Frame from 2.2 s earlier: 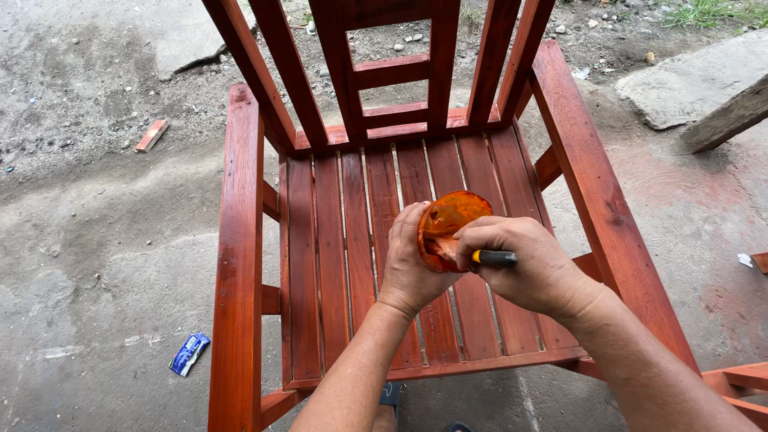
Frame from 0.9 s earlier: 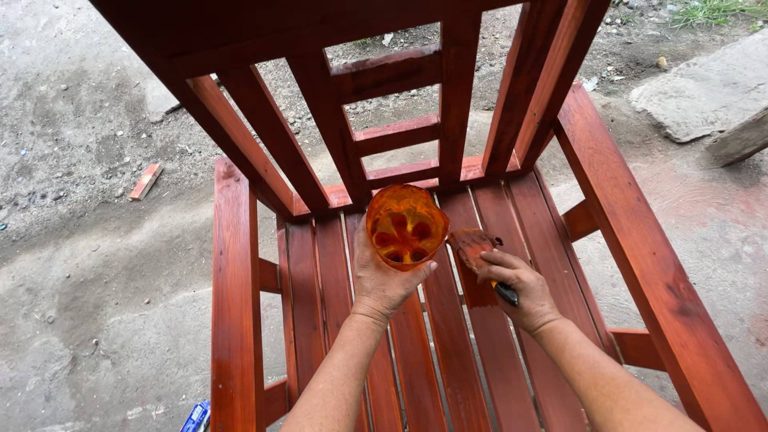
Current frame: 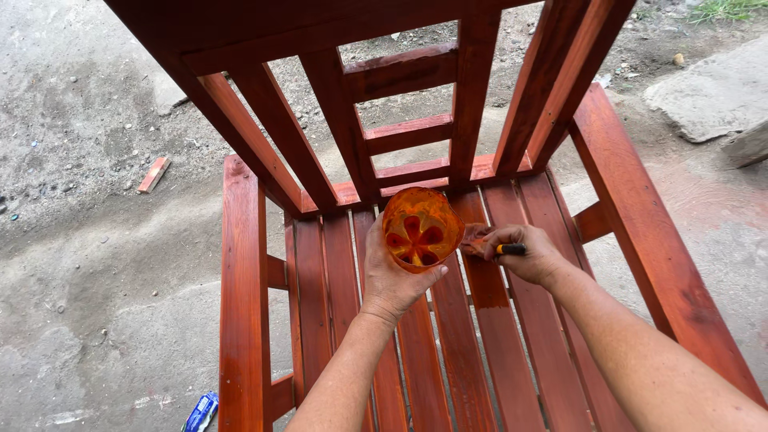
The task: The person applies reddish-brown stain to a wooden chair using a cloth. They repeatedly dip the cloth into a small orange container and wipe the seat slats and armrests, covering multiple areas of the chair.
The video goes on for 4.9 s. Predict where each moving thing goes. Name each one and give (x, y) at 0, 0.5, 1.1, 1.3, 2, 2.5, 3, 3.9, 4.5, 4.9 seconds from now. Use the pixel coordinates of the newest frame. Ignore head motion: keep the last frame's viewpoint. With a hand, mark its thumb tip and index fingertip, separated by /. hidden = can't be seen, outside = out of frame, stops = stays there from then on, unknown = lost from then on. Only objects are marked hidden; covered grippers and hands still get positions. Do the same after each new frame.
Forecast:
orange plastic stain cup: (420, 229) (469, 276) (489, 328) (490, 332) (482, 320) (485, 307) (479, 276) (415, 203) (416, 201) (421, 208)
cloth-wrapped brush with yellow and black handle: (491, 246) (515, 339) outside outside outside (558, 393) (561, 398) (498, 193) (497, 189) (500, 216)
left hand: (447, 269)/(394, 209) (499, 316)/(436, 254) (524, 372)/(453, 309) (527, 376)/(457, 310) (516, 363)/(446, 296) (519, 350)/(451, 286) (514, 319)/(450, 253) (437, 242)/(388, 183) (441, 239)/(392, 180) (448, 249)/(393, 189)
right hand: (495, 262)/(488, 256) (528, 358)/(519, 352) outside outside outside (554, 401)/(553, 396) (556, 379)/(553, 372) (488, 184)/(490, 181) (487, 187)/(494, 184) (495, 216)/(496, 212)

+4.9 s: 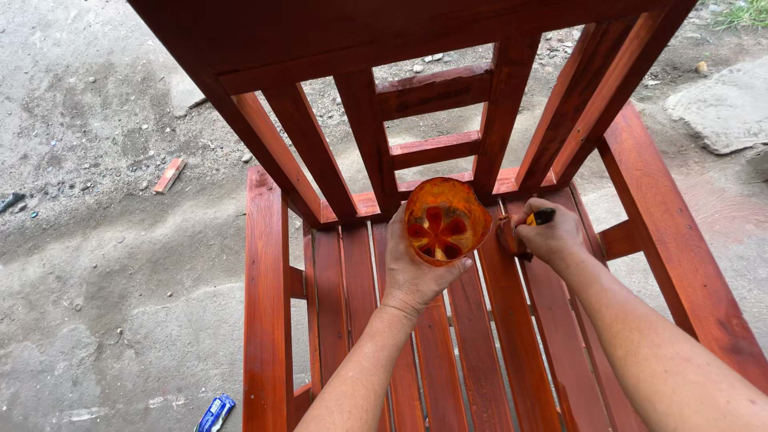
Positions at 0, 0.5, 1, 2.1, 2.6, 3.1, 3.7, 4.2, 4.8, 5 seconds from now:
orange plastic stain cup: (445, 221) (501, 267) (542, 323) (441, 251) (441, 240) (414, 227) (439, 227) (490, 279) (528, 335) (524, 331)
cloth-wrapped brush with yellow and black handle: (522, 228) (550, 331) outside (513, 269) (517, 324) (489, 226) (496, 247) (519, 356) outside outside
left hand: (472, 263)/(417, 201) (534, 313)/(470, 244) (576, 369)/(507, 302) (473, 291)/(410, 231) (477, 281)/(414, 222) (444, 264)/(387, 210) (467, 266)/(407, 209) (523, 322)/(450, 258) (568, 381)/(492, 314) (563, 377)/(489, 310)
right hand: (517, 229)/(518, 224) (546, 332)/(549, 326) outside/(578, 431) (517, 274)/(513, 275) (511, 312)/(511, 311) (482, 219)/(483, 214) (486, 250)/(487, 246) (511, 361)/(514, 357) outside outside

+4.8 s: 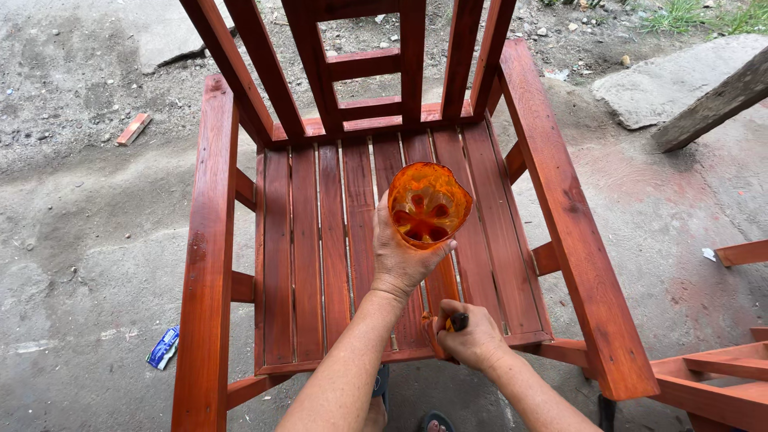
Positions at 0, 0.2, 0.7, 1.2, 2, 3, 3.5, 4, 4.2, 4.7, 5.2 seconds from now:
orange plastic stain cup: (428, 205) (426, 202) (391, 170) (357, 134) (391, 142) (430, 236) (441, 234) (451, 231) (450, 236) (446, 216) (394, 173)
cloth-wrapped brush with yellow and black handle: (445, 329) (448, 338) (449, 227) (431, 155) (450, 221) (544, 273) (477, 240) (464, 245) (459, 256) (513, 207) (474, 220)
left hand: (459, 244)/(400, 186) (455, 241)/(398, 184) (418, 206)/(365, 154) (382, 166)/(336, 120) (414, 179)/(367, 125) (446, 268)/(402, 213) (455, 266)/(414, 208) (467, 273)/(431, 211) (465, 277)/(427, 213) (458, 255)/(419, 192) (420, 205)/(372, 159)
right hand: (440, 330)/(445, 329) (445, 341)/(442, 330) (455, 235)/(449, 230) (438, 159)/(428, 155) (458, 235)/(455, 229) (528, 286)/(530, 285) (477, 251)/(470, 245) (467, 253)/(454, 249) (467, 266)/(456, 261) (504, 216)/(507, 216) (480, 237)/(468, 224)

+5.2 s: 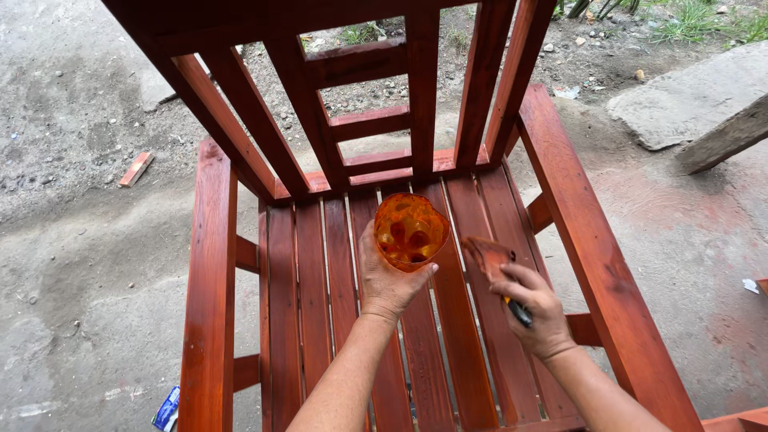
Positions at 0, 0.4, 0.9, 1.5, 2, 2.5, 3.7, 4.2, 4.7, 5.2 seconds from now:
orange plastic stain cup: (410, 232) (396, 199) (405, 197) (443, 239) (464, 284) (476, 287) (458, 273) (470, 259) (432, 225) (383, 203)
cloth-wrapped brush with yellow and black handle: (502, 280) (487, 230) (482, 204) (502, 296) (528, 390) (539, 411) (542, 317) (545, 389) (517, 271) (493, 176)
left hand: (440, 267)/(385, 217) (419, 234)/(373, 185) (426, 235)/(378, 181) (470, 280)/(413, 221) (497, 324)/(431, 265) (510, 331)/(444, 266) (491, 315)/(428, 256) (504, 303)/(440, 242) (458, 264)/(406, 207) (409, 238)/(362, 189)
right hand: (509, 299)/(495, 286) (499, 252)/(480, 238) (485, 215)/(480, 210) (516, 314)/(507, 308) (543, 413)/(528, 407) (541, 426)/(536, 417) (536, 325)/(540, 319) (540, 380)/(545, 372) (511, 263)/(522, 256) (479, 169)/(490, 166)

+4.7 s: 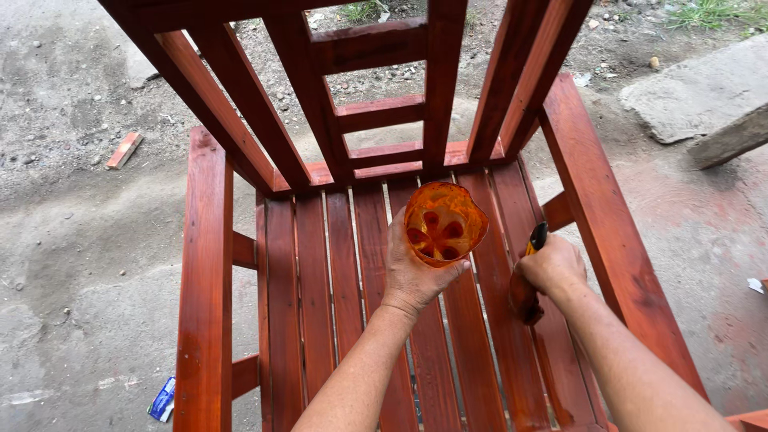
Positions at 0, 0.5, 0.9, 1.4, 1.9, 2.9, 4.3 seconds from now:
orange plastic stain cup: (444, 223) (391, 198) (407, 193) (434, 213) (475, 239) (426, 182) (423, 181)
cloth-wrapped brush with yellow and black handle: (529, 271) (508, 170) (501, 176) (519, 237) (539, 317) (514, 196) (490, 202)
left hand: (471, 265)/(417, 204) (419, 236)/(369, 182) (434, 231)/(385, 176) (463, 255)/(403, 194) (508, 283)/(446, 217) (450, 222)/(400, 161) (448, 221)/(397, 162)
right hand: (524, 263)/(534, 255) (494, 162)/(505, 159) (490, 168)/(501, 167) (507, 230)/(521, 229) (527, 316)/(542, 315) (503, 190)/(513, 181) (487, 215)/(481, 206)

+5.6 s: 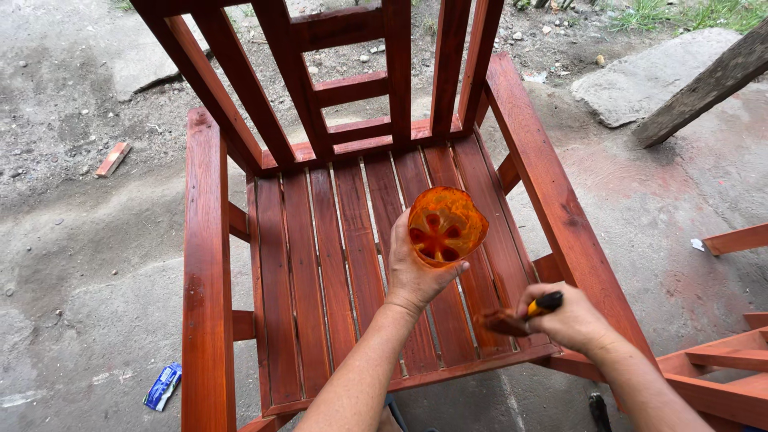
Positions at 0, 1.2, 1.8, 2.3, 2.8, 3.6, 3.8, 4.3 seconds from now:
orange plastic stain cup: (446, 227) (456, 228) (405, 193) (394, 176) (395, 172) (467, 201) (486, 211) (515, 229)
cloth-wrapped brush with yellow and black handle: (522, 312) (478, 250) (527, 212) (498, 192) (481, 157) (530, 285) (537, 313) (552, 364)
left hand: (469, 268)/(417, 205) (470, 273)/(437, 208) (418, 229)/(380, 175) (407, 212)/(376, 155) (408, 209)/(375, 152) (479, 242)/(441, 175) (496, 256)/(459, 187) (523, 275)/(488, 201)
right hand: (524, 326)/(521, 315) (484, 255)/(471, 248) (529, 214)/(540, 211) (499, 186)/(510, 185) (478, 147)/(481, 148) (526, 285)/(528, 282) (532, 314)/(535, 311) (545, 368)/(550, 363)

